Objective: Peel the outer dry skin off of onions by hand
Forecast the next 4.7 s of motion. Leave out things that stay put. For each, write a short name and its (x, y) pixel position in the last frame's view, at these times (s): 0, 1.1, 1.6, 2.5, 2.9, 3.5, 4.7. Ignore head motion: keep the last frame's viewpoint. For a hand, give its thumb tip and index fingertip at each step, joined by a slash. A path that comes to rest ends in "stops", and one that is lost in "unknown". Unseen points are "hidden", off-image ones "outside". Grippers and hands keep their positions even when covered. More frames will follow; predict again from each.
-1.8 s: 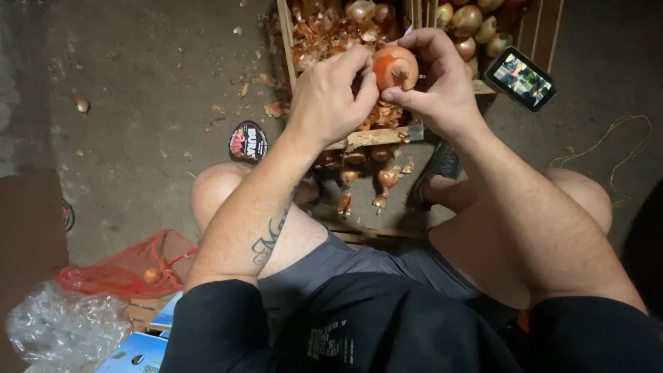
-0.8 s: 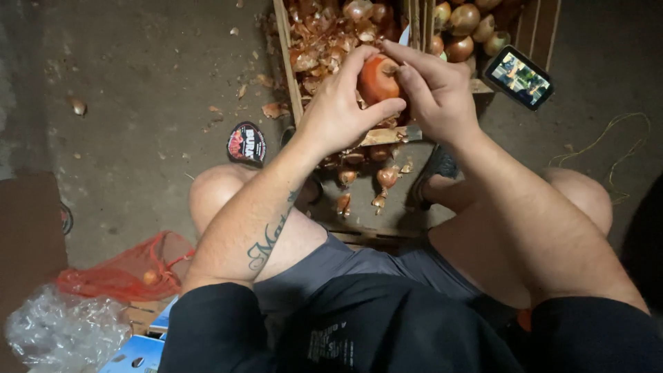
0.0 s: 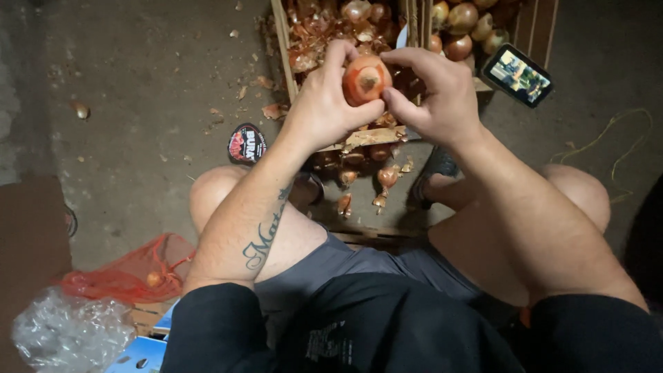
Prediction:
orange-brown onion: (366, 80) (364, 86) (364, 85) (397, 69) (399, 76) (413, 75) (404, 77)
left hand: (382, 103)/(354, 64) (385, 103)/(353, 70) (380, 101)/(352, 68) (386, 89)/(372, 59) (392, 99)/(386, 52) (395, 89)/(392, 57) (388, 106)/(394, 74)
right hand: (389, 86)/(385, 58) (391, 71)/(399, 71) (394, 71)/(403, 69) (409, 78)/(389, 44) (405, 85)/(392, 49) (429, 36)/(406, 53) (429, 40)/(399, 61)

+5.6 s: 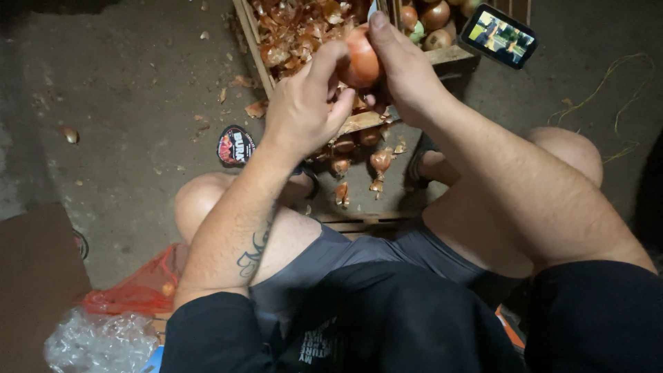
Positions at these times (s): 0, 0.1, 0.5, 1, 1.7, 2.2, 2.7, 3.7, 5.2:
orange-brown onion: (359, 58) (359, 59) (360, 62) (356, 60) (359, 50) (361, 62) (355, 64) (352, 58) (355, 72)
left hand: (349, 92)/(346, 49) (348, 93)/(344, 59) (348, 95)/(343, 69) (343, 84)/(351, 67) (360, 91)/(355, 58) (356, 93)/(354, 71) (346, 87)/(351, 65) (328, 70)/(325, 36) (323, 59)/(328, 56)
right hand: (378, 15)/(356, 45) (376, 17)/(357, 44) (372, 23)/(352, 47) (364, 28)/(348, 60) (375, 9)/(358, 54) (367, 23)/(358, 66) (363, 25)/(359, 67) (358, 69)/(341, 30) (336, 93)/(337, 50)

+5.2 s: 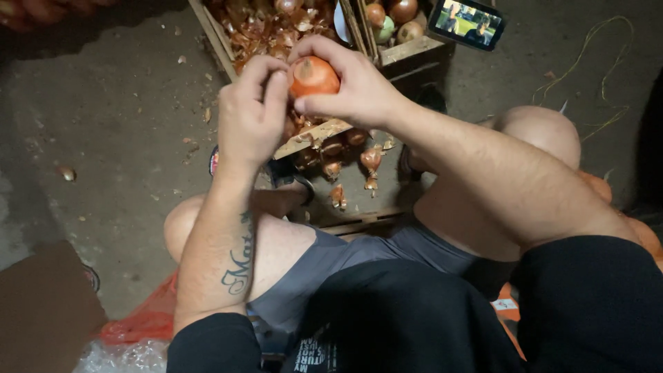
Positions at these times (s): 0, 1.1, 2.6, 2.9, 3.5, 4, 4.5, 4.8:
orange-brown onion: (314, 81) (323, 112) (299, 78) (308, 85) (310, 70) (310, 73) (310, 68) (308, 73)
left hand: (279, 73)/(285, 69) (278, 77)/(278, 66) (298, 96)/(290, 48) (293, 101)/(297, 52) (295, 85)/(283, 74) (247, 62)/(250, 65) (296, 81)/(287, 46) (295, 88)/(284, 52)
right hand: (299, 104)/(293, 62) (304, 60)/(299, 96) (304, 65)/(298, 55) (303, 68)/(308, 65) (312, 54)/(301, 47) (301, 69)/(301, 50) (316, 56)/(301, 45) (306, 60)/(298, 47)

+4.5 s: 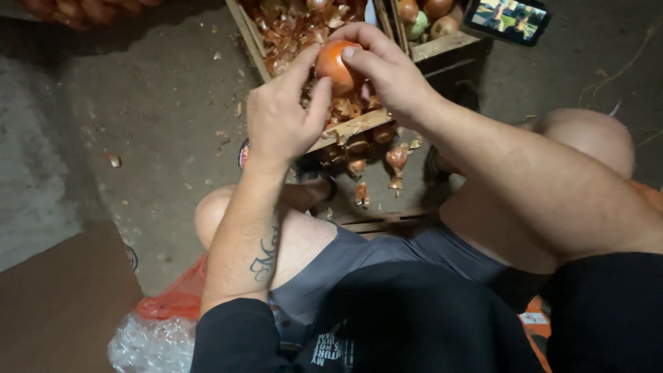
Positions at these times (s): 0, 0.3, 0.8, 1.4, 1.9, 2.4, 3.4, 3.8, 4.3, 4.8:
orange-brown onion: (339, 66) (337, 71) (341, 74) (342, 76) (341, 76) (333, 73) (334, 64) (329, 77) (323, 83) (331, 87)
left hand: (325, 80)/(318, 44) (323, 87)/(314, 50) (323, 82)/(320, 57) (322, 85)/(321, 58) (319, 82)/(321, 61) (331, 81)/(318, 52) (317, 95)/(306, 47) (329, 93)/(311, 49) (305, 83)/(307, 58) (318, 91)/(313, 59)
right hand: (346, 54)/(331, 43) (335, 58)/(328, 45) (337, 63)/(331, 50) (337, 63)/(334, 54) (337, 66)/(333, 53) (335, 74)/(330, 45) (337, 93)/(331, 29) (335, 98)/(323, 46) (336, 111)/(313, 59) (342, 113)/(315, 57)

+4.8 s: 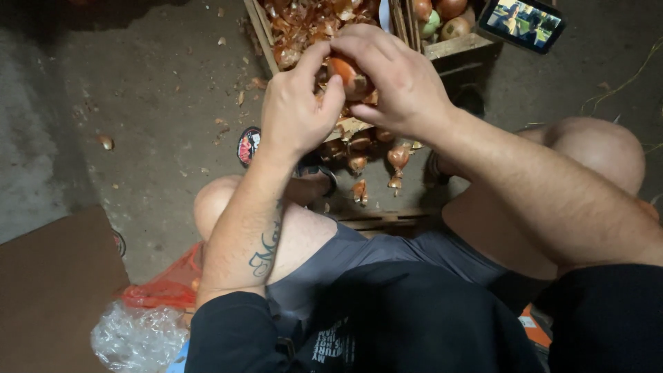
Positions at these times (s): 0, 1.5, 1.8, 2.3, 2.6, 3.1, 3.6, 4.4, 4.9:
orange-brown onion: (349, 76) (353, 69) (351, 71) (356, 66) (354, 71) (354, 75) (353, 70) (359, 57) (363, 63)
left hand: (335, 79)/(332, 45) (311, 52)/(311, 56) (331, 72)/(322, 73) (332, 68)/(328, 64) (334, 72)/(333, 45) (336, 81)/(338, 44) (325, 74)/(334, 53) (334, 81)/(332, 53) (325, 82)/(336, 73)
right hand: (357, 104)/(336, 43) (350, 90)/(340, 36) (356, 93)/(341, 35) (352, 87)/(345, 33) (340, 96)/(343, 32) (350, 104)/(349, 36) (349, 98)/(347, 35) (347, 87)/(356, 26) (368, 74)/(355, 60)

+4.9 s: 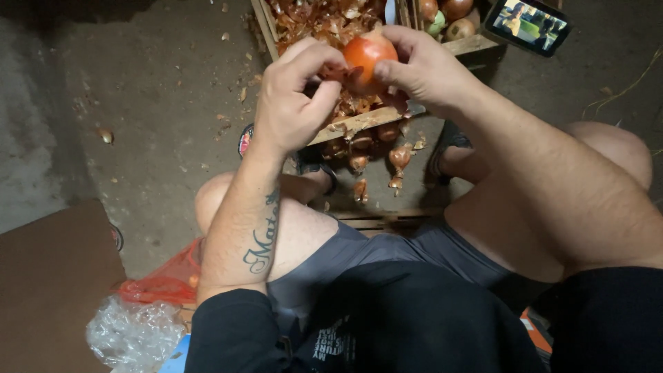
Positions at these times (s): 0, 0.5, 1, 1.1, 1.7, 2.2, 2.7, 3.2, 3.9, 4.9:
orange-brown onion: (370, 62) (376, 44) (362, 57) (358, 65) (384, 83) (378, 61) (375, 65) (368, 73) (366, 76) (370, 79)
left hand: (331, 80)/(343, 72) (325, 80)/(340, 73) (367, 86)/(344, 17) (370, 96)/(348, 25) (373, 70)/(376, 45) (384, 100)/(356, 30) (354, 94)/(352, 41) (350, 78)/(349, 49) (348, 77)/(351, 53) (345, 72)/(353, 60)
right hand: (375, 73)/(361, 59) (394, 29)/(369, 52) (357, 68)/(356, 38) (355, 76)/(352, 40) (372, 68)/(358, 57) (396, 75)/(368, 28) (378, 95)/(362, 31) (364, 95)/(354, 40) (362, 96)/(354, 45) (365, 100)/(362, 48)

